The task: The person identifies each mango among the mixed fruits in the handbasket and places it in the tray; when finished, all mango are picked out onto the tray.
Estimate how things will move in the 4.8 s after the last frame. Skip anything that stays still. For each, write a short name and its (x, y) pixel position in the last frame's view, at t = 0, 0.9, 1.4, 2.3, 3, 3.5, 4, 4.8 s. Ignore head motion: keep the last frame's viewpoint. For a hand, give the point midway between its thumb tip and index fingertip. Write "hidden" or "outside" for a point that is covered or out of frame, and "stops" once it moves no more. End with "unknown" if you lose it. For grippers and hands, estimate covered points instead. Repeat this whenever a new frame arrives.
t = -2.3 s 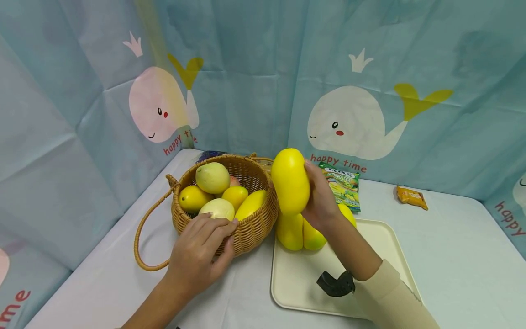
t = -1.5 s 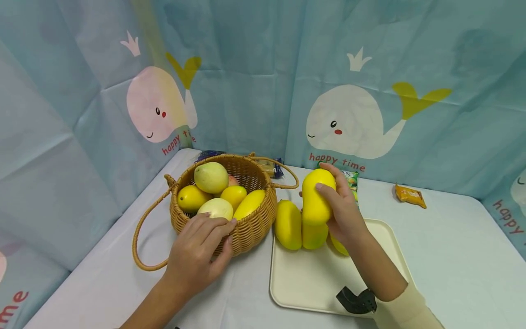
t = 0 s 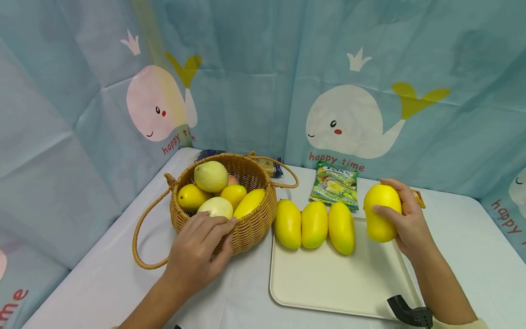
yellow mango: (382, 212) (370, 228) stops
right hand: (374, 193) (364, 210) (364, 211) (367, 213) (369, 212) (370, 213) (370, 216) (382, 207)

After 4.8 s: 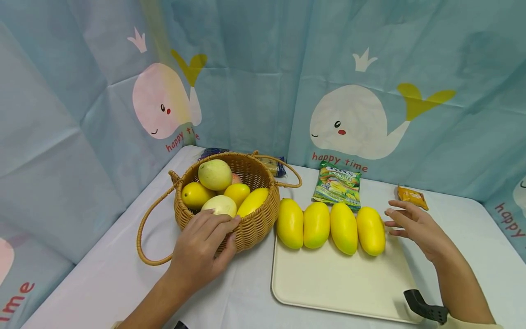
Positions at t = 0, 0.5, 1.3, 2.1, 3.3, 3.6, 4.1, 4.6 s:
yellow mango: (238, 194) (238, 194) (234, 193) (233, 188) (235, 182) (231, 160) (233, 192) (241, 186)
right hand: (385, 208) (356, 189) (230, 188) (225, 189) (223, 177) (225, 155) (228, 186) (241, 185)

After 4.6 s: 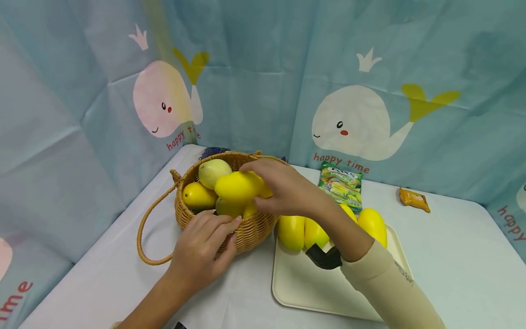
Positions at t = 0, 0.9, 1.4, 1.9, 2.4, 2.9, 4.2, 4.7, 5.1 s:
yellow mango: (242, 186) (315, 185) (366, 192) (398, 206) (409, 222) (404, 234) stops
right hand: (242, 186) (313, 188) (364, 193) (398, 206) (415, 220) (409, 229) (390, 209) (308, 197) (240, 203)

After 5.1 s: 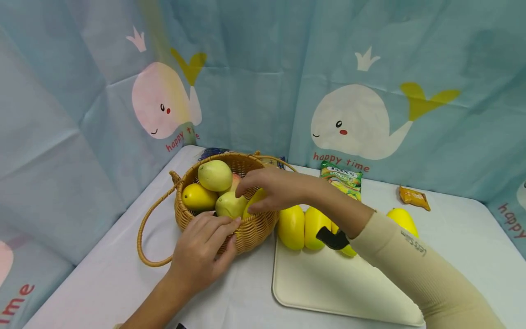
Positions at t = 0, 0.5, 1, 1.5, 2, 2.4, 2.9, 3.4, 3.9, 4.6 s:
yellow mango: (254, 202) (260, 198) (258, 201) (255, 200) (234, 183) (251, 187) (278, 204) (297, 245) (298, 271) (298, 274)
right hand: (239, 204) (245, 211) (237, 208) (231, 203) (224, 186) (239, 187) (263, 202) (283, 243) (286, 270) (292, 279)

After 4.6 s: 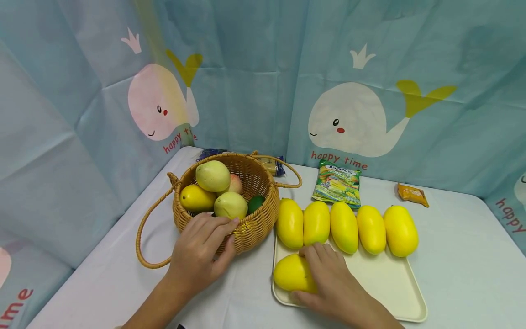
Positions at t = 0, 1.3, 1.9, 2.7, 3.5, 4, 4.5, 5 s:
yellow mango: (298, 273) (302, 263) stops
yellow mango: hidden hidden hidden hidden (230, 213) (225, 216) (220, 207) (225, 197)
right hand: (291, 278) (274, 214) (228, 214) (223, 224) (223, 228) (218, 225) (223, 208) (228, 192)

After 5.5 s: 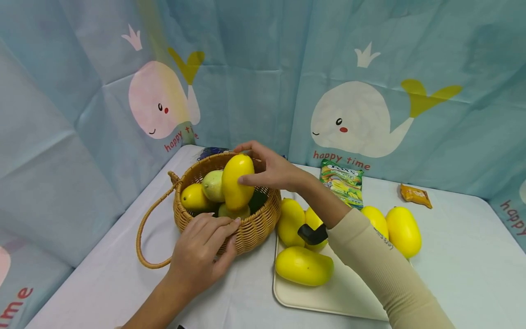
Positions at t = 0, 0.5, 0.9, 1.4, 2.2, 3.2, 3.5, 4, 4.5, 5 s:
yellow mango: (238, 182) (239, 173) (250, 169) (262, 175) (323, 222) (365, 264) (364, 269) stops
right hand: (231, 167) (227, 162) (238, 150) (256, 159) (316, 216) (356, 260) (351, 266) (350, 266) (349, 265) (324, 242)

